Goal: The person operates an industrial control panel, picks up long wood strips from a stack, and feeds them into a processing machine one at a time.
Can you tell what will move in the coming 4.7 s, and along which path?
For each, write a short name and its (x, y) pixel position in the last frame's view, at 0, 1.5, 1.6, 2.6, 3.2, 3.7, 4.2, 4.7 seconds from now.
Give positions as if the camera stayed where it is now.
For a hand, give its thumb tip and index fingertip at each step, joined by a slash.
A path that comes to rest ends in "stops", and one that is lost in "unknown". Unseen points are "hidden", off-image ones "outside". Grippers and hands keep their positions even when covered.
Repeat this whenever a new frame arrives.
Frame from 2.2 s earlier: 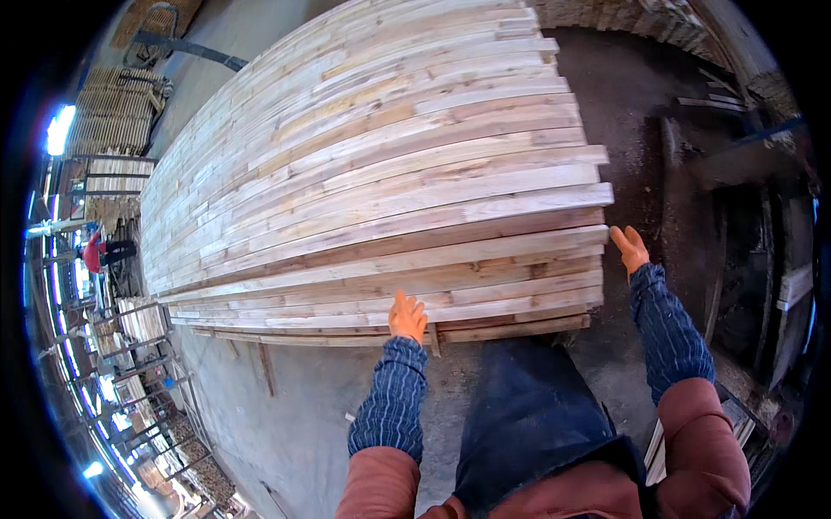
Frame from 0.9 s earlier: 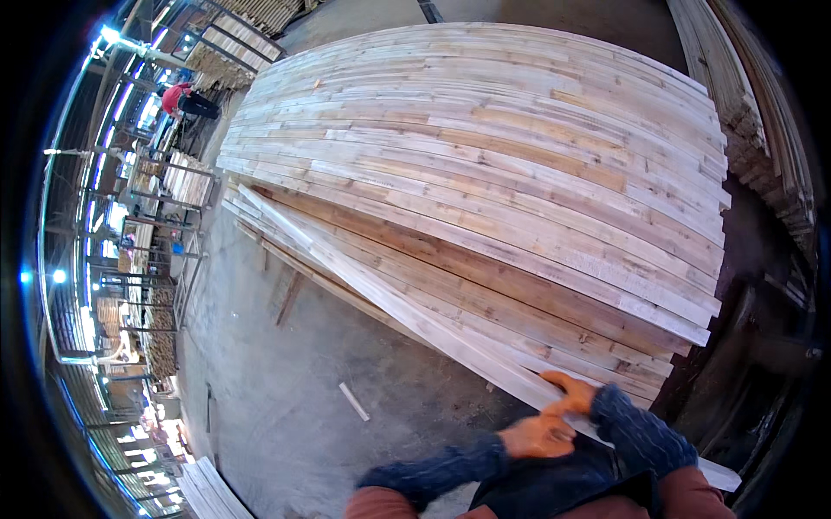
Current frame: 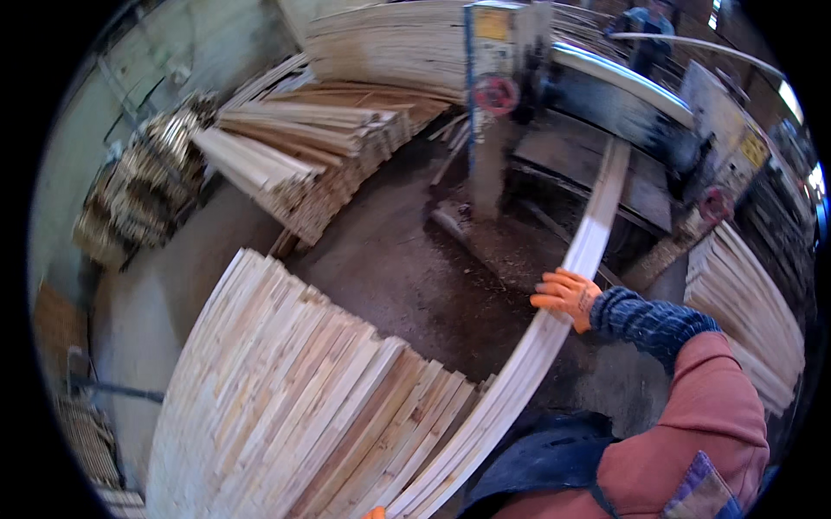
bundle of long pale wood strips: (506, 396) (506, 422) (512, 413) (541, 337) (541, 337) hidden hidden hidden
bundle of long pale wood strips: outside outside outside outside (368, 503) outside outside (444, 497)
left hand: outside/(385, 509) (499, 464)/(452, 447) (490, 475)/(443, 459) (461, 499)/(440, 487) (367, 513)/(385, 503) outside/(412, 513) (460, 507)/(454, 494) outside
right hand: (576, 327)/(533, 301) (562, 357)/(512, 356) (567, 345)/(518, 343) (485, 364)/(481, 346) (478, 356)/(488, 353) (474, 429)/(473, 408) (453, 502)/(434, 487) (540, 435)/(500, 424)

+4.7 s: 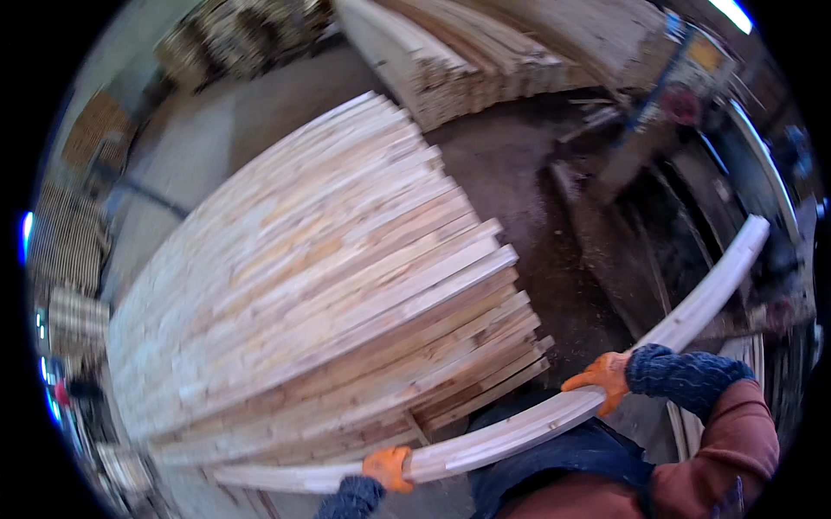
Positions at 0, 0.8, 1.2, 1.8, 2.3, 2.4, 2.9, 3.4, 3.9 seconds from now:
bundle of long pale wood strips: (500, 441) (696, 316) (697, 317) (678, 329) (621, 385) (619, 382) (642, 377) (661, 304) (661, 304)
left hand: (415, 486)/(408, 452) (579, 390)/(567, 348) (576, 410)/(570, 376) (564, 417)/(552, 379) (470, 484)/(444, 454) (470, 484)/(446, 455) (566, 458)/(554, 419) (390, 418)/(397, 420) (352, 412)/(372, 402)
right hand: (602, 415)/(566, 388) (639, 339)/(632, 306) (656, 334)/(637, 302) (631, 356)/(618, 334) (672, 337)/(649, 304) (681, 330)/(661, 293) (579, 320)/(568, 303) (530, 306)/(545, 301) (550, 296)/(550, 303)

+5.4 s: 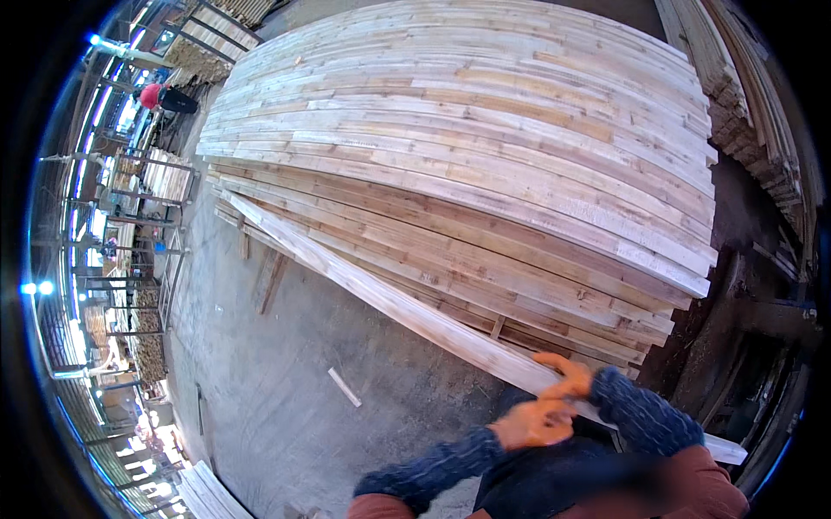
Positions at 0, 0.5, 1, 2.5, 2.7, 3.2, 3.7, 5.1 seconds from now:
bundle of long pale wood strips: (435, 326) (596, 423) (718, 473) (686, 461) (674, 451) (684, 460) (727, 467) hidden
bundle of long pale wood strips: hidden hidden hidden hidden hidden (449, 340) (449, 340) (460, 319)
left hand: (562, 436)/(569, 415) (454, 378)/(469, 343) (588, 420)/(614, 393) (591, 459)/(628, 419) (545, 437)/(572, 395) (617, 477)/(650, 432) (496, 342)/(499, 338) (442, 329)/(464, 326)
right hand: (542, 400)/(539, 358) (655, 475)/(662, 430) (702, 466)/(736, 436) (686, 464)/(705, 429) (707, 466)/(730, 430) (671, 463)/(674, 434) (660, 407)/(661, 394) (584, 362)/(592, 337)

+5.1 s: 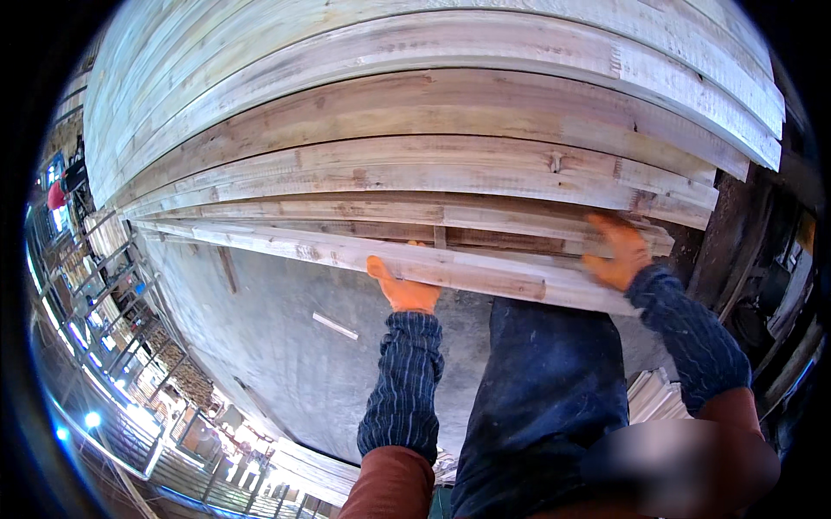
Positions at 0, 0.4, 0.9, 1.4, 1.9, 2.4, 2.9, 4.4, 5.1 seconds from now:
bundle of long pale wood strips: (370, 256) (309, 271) (255, 336) (247, 320) (341, 374) (647, 452) (737, 438) (688, 372) (705, 367)
left hand: (364, 264)/(399, 240) (384, 280)/(419, 258) (397, 312)/(432, 288) (500, 362)/(533, 333) (332, 369)/(286, 332) (382, 348)/(384, 301) (587, 454)/(658, 437) (558, 452)/(601, 447) (631, 480)/(676, 460)
right hand: (589, 256)/(594, 212) (564, 255)/(556, 211) (543, 406)/(540, 310) (455, 403)/(418, 293) (679, 500)/(712, 426) (688, 442)/(699, 428) (747, 412)/(783, 406) (726, 415)/(753, 402) (685, 459)/(694, 463)

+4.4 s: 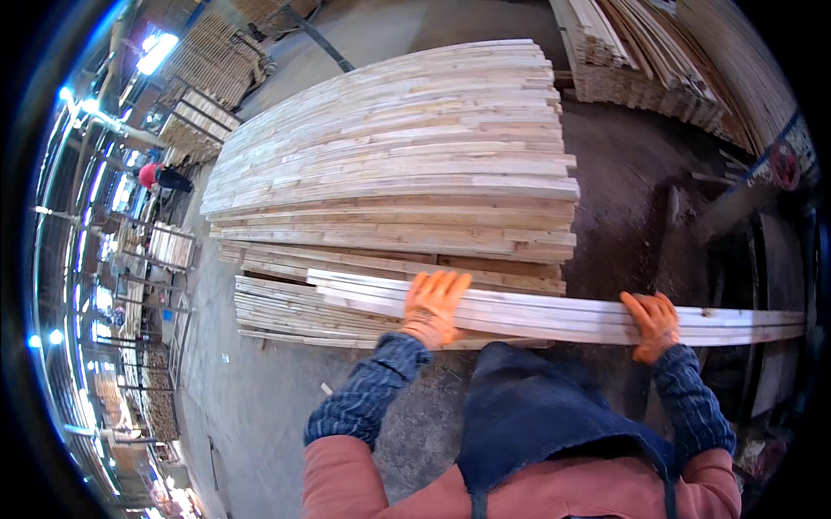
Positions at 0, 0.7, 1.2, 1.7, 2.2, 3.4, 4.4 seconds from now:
bundle of long pale wood strips: (571, 319) (612, 338) (686, 337) (726, 333) hidden hidden hidden
bundle of long pale wood strips: hidden hidden (389, 227) (389, 227) (423, 220) (423, 277) (417, 305)
left hand: (462, 330)/(466, 276) (524, 354)/(531, 298) (466, 312)/(462, 299) (405, 248)/(408, 254) (401, 235)/(411, 246) (391, 257)/(400, 261) (377, 264)/(391, 267)
right hand: (640, 348)/(628, 296) (582, 351)/(557, 308) (512, 330)/(500, 292) (575, 248)/(599, 251) (587, 256)/(600, 266) (562, 271)/(569, 260) (561, 263)/(570, 277)

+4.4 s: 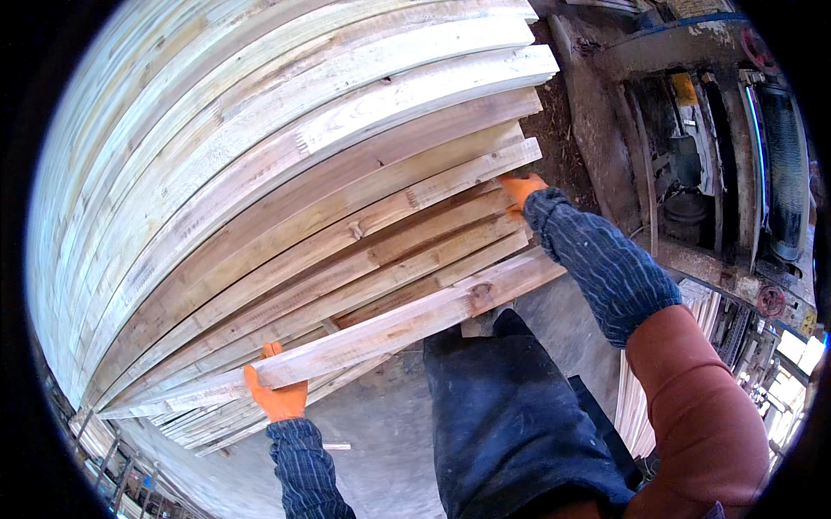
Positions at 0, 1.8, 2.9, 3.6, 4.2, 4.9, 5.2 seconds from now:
bundle of long pale wood strips: (331, 353) outside (742, 346) (773, 371) hidden (720, 512) hidden
left hand: (246, 364)/(264, 347) (496, 422)/(489, 401) (434, 470)/(401, 449) (608, 413)/(637, 383) (634, 394)/(658, 344) (568, 431)/(573, 405) (568, 473)/(554, 456)
right hand: (495, 175)/(507, 183) (341, 478)/(313, 420) (700, 299)/(717, 257) (698, 286)/(708, 256) (686, 318)/(693, 296) (717, 311)/(703, 265) (615, 344)/(580, 301)

